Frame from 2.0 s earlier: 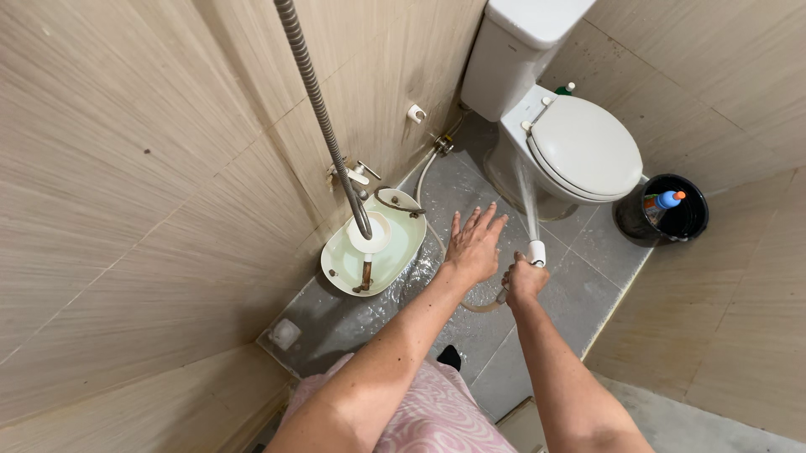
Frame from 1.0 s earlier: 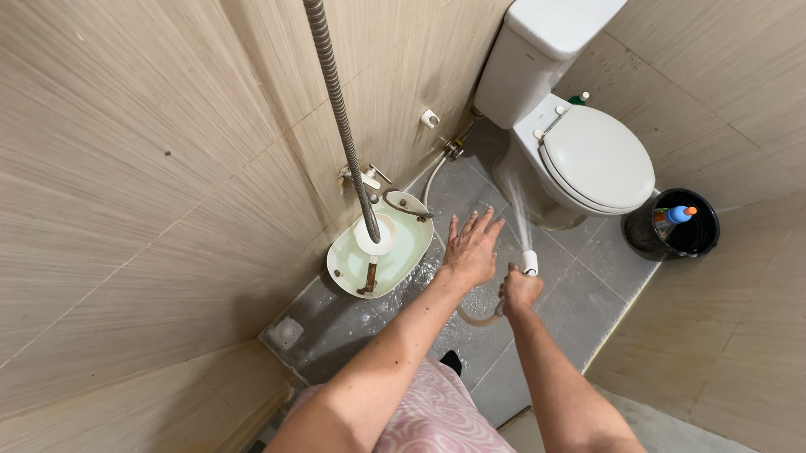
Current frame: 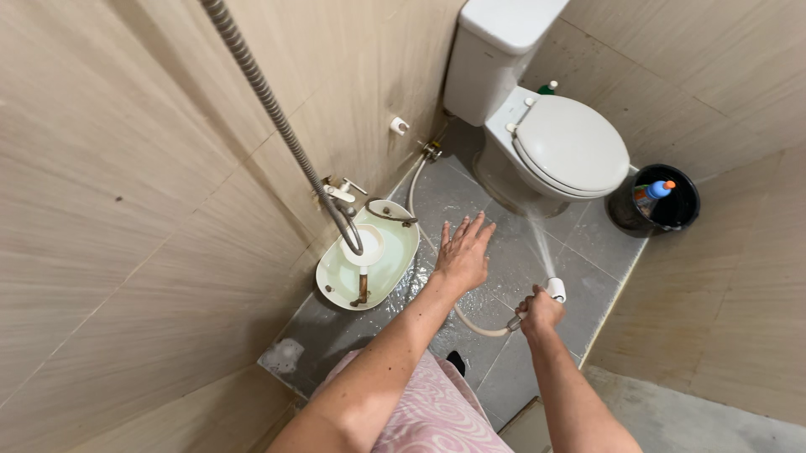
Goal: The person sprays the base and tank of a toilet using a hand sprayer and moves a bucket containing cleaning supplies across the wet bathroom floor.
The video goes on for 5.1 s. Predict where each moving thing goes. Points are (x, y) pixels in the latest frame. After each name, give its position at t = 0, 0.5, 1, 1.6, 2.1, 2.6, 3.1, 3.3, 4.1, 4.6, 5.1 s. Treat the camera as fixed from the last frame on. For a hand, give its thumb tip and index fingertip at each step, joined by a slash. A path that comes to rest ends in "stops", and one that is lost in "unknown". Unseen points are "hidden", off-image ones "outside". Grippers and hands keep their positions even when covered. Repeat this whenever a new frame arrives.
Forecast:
white hand sprayer with hose: (552, 293) (567, 294) (613, 282) (640, 274) (650, 266) (659, 248) (680, 231) (685, 218) (692, 172) (658, 163) (669, 126)
left hand: (483, 260)/(490, 225) (511, 263)/(519, 229) (566, 259)/(575, 226) (620, 253)/(628, 223) (630, 227)/(638, 199) (641, 187)/(651, 164) (667, 169)/(675, 146) (678, 159)/(682, 137) (678, 124)/(676, 107) (666, 108)/(662, 93) (652, 92)/(648, 79)
right hand: (534, 289)/(534, 292) (550, 289)/(549, 291) (595, 277)/(595, 279) (624, 269)/(622, 270) (636, 262)/(632, 261) (645, 245)/(643, 245) (663, 226)/(666, 228) (672, 215)/(673, 216) (678, 172)/(682, 174) (649, 162)/(646, 166) (659, 128)/(664, 128)

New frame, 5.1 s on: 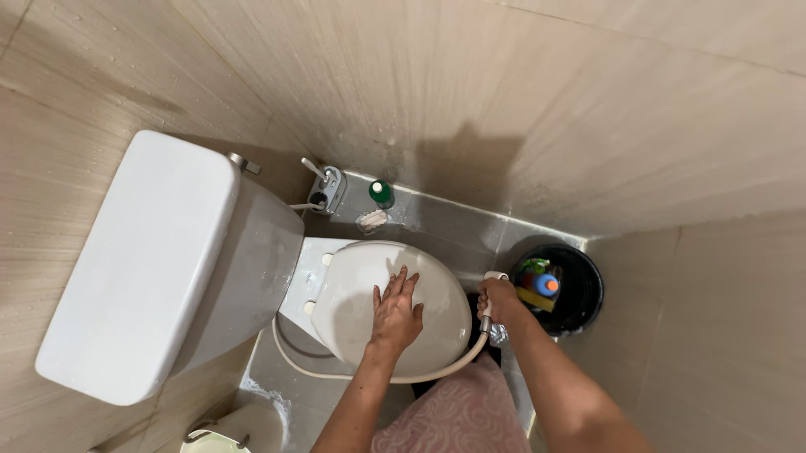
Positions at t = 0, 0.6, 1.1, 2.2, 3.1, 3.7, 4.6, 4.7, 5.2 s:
white hand sprayer with hose: (492, 283) (471, 237) (451, 215) (399, 190) (345, 241) (345, 227) (310, 295) (312, 299) (336, 250)
left hand: (419, 308)/(414, 275) (400, 248)/(397, 226) (400, 230)/(398, 212) (370, 222)/(360, 230) (332, 244)/(310, 246) (319, 258)/(301, 259) (290, 286)/(298, 281) (290, 293)/(294, 289) (288, 309)/(286, 311)
right hand: (480, 287)/(485, 290) (458, 242)/(464, 242) (441, 220)/(448, 219) (389, 196)/(397, 194) (339, 250)/(346, 252) (339, 240)/(345, 244) (308, 306)/(316, 300) (311, 312)/(318, 305) (327, 266)/(335, 269)

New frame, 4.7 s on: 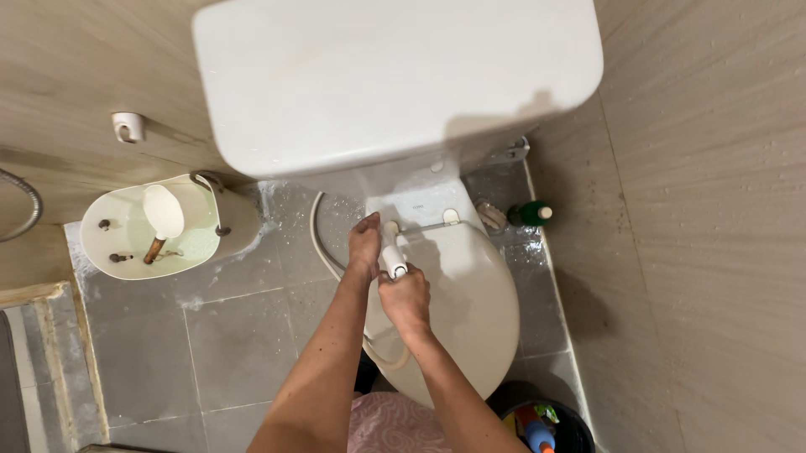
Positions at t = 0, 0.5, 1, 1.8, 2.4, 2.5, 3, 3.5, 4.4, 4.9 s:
white hand sprayer with hose: (395, 264) (469, 263) (428, 282) (444, 281) (389, 312) (416, 310) (466, 327) (492, 360) (545, 386) (561, 332)
left hand: (377, 218)/(381, 215) (370, 245)/(362, 235) (345, 262)/(337, 248) (291, 293)/(288, 273) (306, 291)/(304, 267) (312, 290)/(308, 264) (340, 302)/(332, 273) (355, 303)/(349, 274) (457, 341)/(446, 305) (492, 316)/(488, 282)
right hand: (383, 274)/(392, 272) (444, 261)/(446, 274) (403, 281)/(406, 300) (418, 288)/(422, 298) (368, 322)/(374, 342) (390, 312)/(393, 335) (440, 321)/(438, 339) (465, 348)/(461, 364) (521, 377)/(530, 389) (542, 324)/(551, 335)

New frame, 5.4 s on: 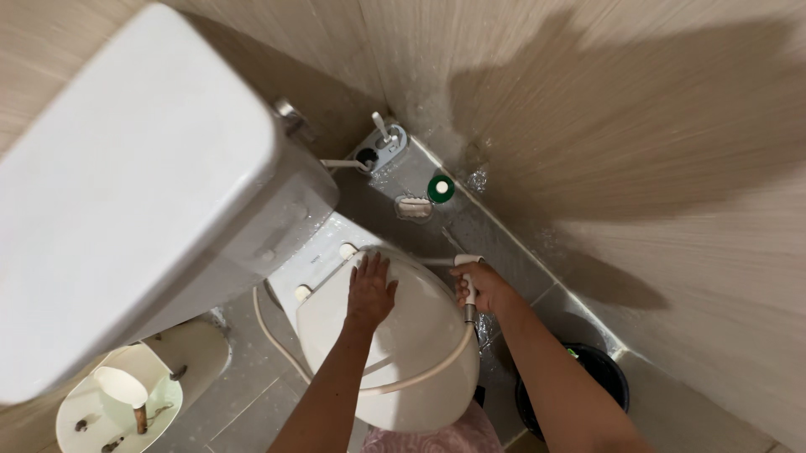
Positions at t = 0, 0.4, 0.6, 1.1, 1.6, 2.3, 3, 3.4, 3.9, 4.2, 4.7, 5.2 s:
white hand sprayer with hose: (467, 269) (451, 254) (437, 243) (412, 236) (433, 256) (429, 260) (420, 247) (437, 261) (449, 272) (462, 291) (423, 248) (450, 280)
left hand: (395, 283)/(385, 258) (396, 259)/(389, 249) (391, 260)/(388, 253) (394, 265)/(391, 256) (389, 267)/(388, 258) unknown
right hand: (451, 272)/(461, 275) (436, 258)/(446, 259) (424, 247)/(432, 247) (401, 243)/(409, 242) (420, 258)/(425, 257) (418, 264)/(427, 261) (409, 252)/(416, 250) (424, 266)/(432, 263) (433, 275)/(441, 273) (445, 289)/(455, 289) (412, 254)/(421, 256) (435, 283)/(449, 280)

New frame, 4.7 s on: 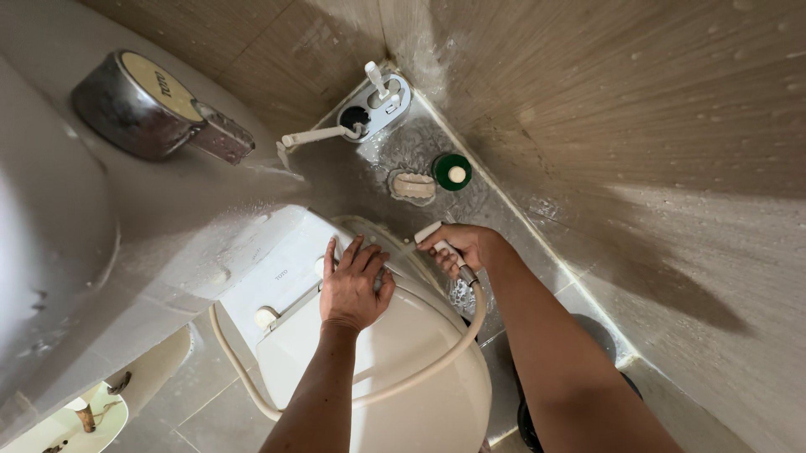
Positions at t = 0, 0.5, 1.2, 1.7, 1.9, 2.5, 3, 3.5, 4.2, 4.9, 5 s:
white hand sprayer with hose: (437, 240) (469, 288) (418, 220) (401, 220) (400, 209) (454, 268) (490, 311) (510, 329) (522, 391) (533, 408) (530, 411)
left hand: (385, 271)/(385, 258) (382, 270)/(381, 256) (379, 271)/(379, 257) (381, 271)/(381, 256) (379, 271)/(379, 257) (383, 267)/(384, 254) (385, 259)/(385, 245) (389, 250)/(393, 239) (506, 345)/(469, 328) (500, 397)/(478, 379) (499, 392)/(479, 379)
right hand: (420, 247)/(433, 251) (447, 288)/(467, 287) (406, 228)/(413, 228) (390, 227)/(397, 230) (388, 217)/(396, 219) (437, 268)/(452, 270) (469, 298)/(490, 306) (490, 318)/(506, 330) (506, 379)/(519, 395) (517, 400)/(519, 407) (515, 404)/(516, 410)

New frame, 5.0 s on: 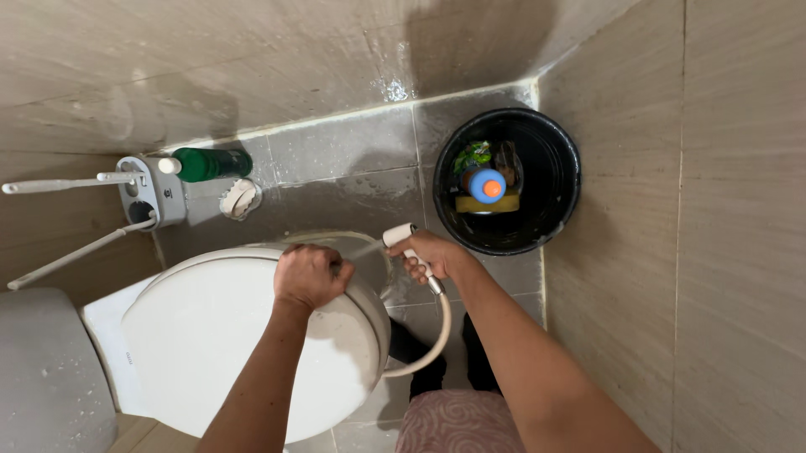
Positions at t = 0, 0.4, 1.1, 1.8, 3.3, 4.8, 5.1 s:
white hand sprayer with hose: (407, 245) (431, 274) (425, 251) (393, 223) (401, 216) (314, 205) (307, 200)
left hand: (346, 261)/(335, 268) (348, 261)/(339, 270) (347, 259)/(339, 271) (313, 259)/(304, 242) (306, 262)/(296, 247) (312, 258)/(306, 250) (316, 252)/(317, 256)
right hand: (389, 254)/(397, 257) (416, 281)/(422, 283) (413, 257)/(414, 262) (380, 232)/(384, 235) (388, 223)/(390, 226) (304, 219)/(310, 223) (297, 213)/(303, 214)

